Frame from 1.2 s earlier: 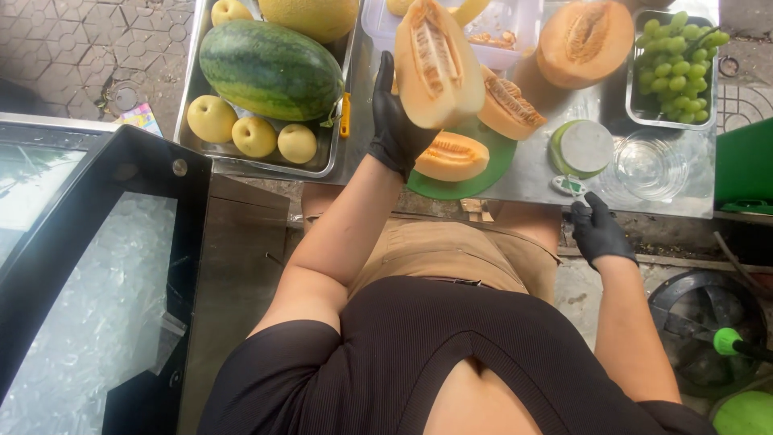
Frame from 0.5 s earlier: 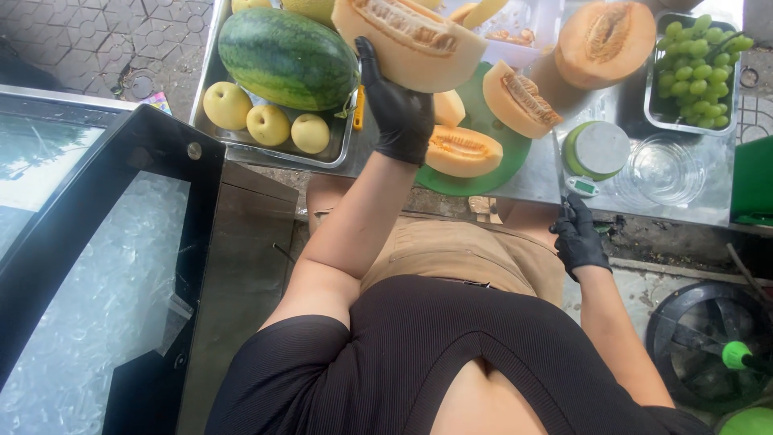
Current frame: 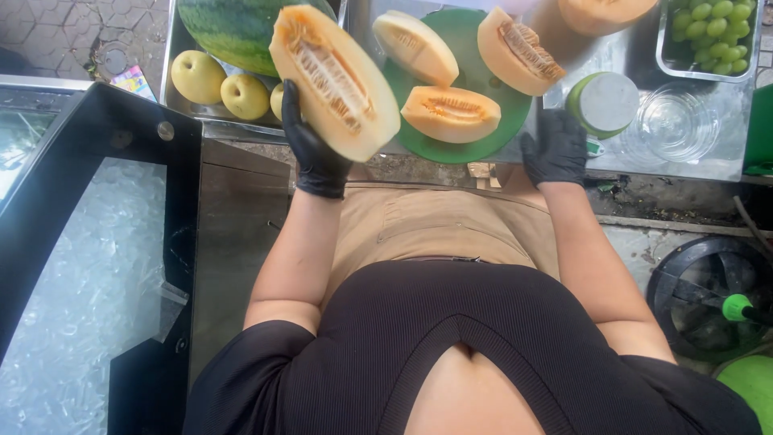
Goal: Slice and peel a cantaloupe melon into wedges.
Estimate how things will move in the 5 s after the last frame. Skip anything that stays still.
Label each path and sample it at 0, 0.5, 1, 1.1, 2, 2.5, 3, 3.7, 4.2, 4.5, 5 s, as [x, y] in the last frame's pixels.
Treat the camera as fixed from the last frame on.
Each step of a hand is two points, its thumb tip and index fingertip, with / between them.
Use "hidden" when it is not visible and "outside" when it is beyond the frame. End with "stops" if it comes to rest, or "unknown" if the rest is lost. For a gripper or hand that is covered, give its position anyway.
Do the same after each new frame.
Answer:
peeled cantaloupe wedge with seeds: [335, 82] [346, 120] [422, 103] [428, 98] [421, 91] [421, 91] [421, 91] [421, 91] [421, 91] [421, 91] [455, 102]
peeled cantaloupe wedge with hollow center: [451, 114] [450, 114] [556, 85] [580, 73] [669, 114] [496, 110] [476, 114] [430, 96] [346, 118] [353, 118] [356, 124]
black-handled knife: [535, 121] [560, 111] stops
left hand: [284, 85]/[317, 52] [300, 111]/[329, 89] [381, 100]/[398, 88] [392, 95]/[404, 87] [387, 115]/[386, 100] [442, 97]/[484, 97] [443, 117]/[453, 92] [416, 107]/[422, 90] [314, 129]/[338, 113] [321, 132]/[347, 115] [363, 108]/[391, 95]
right hand: [525, 137]/[545, 112] [480, 110]/[480, 106] [592, 91]/[577, 81] [620, 74]/[595, 72] [647, 79]/[620, 41] [573, 51]/[547, 14] [541, 124]/[518, 121] [520, 151]/[500, 112] [487, 153]/[480, 138] [449, 137]/[462, 121] [417, 127]/[416, 104]

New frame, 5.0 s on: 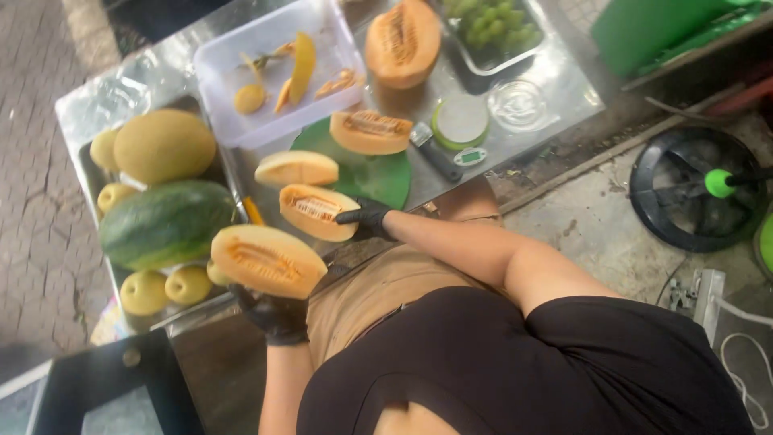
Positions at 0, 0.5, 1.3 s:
peeled cantaloupe wedge with seeds: [319, 211] [374, 193] [255, 283]
peeled cantaloupe wedge with hollow center: [268, 261] [316, 224] hidden
left hand: [282, 235]/[302, 209] [272, 237]/[293, 206] [285, 233]/[317, 192]
right hand: [337, 219]/[331, 199] [414, 206]/[404, 177] [383, 234]/[365, 188]

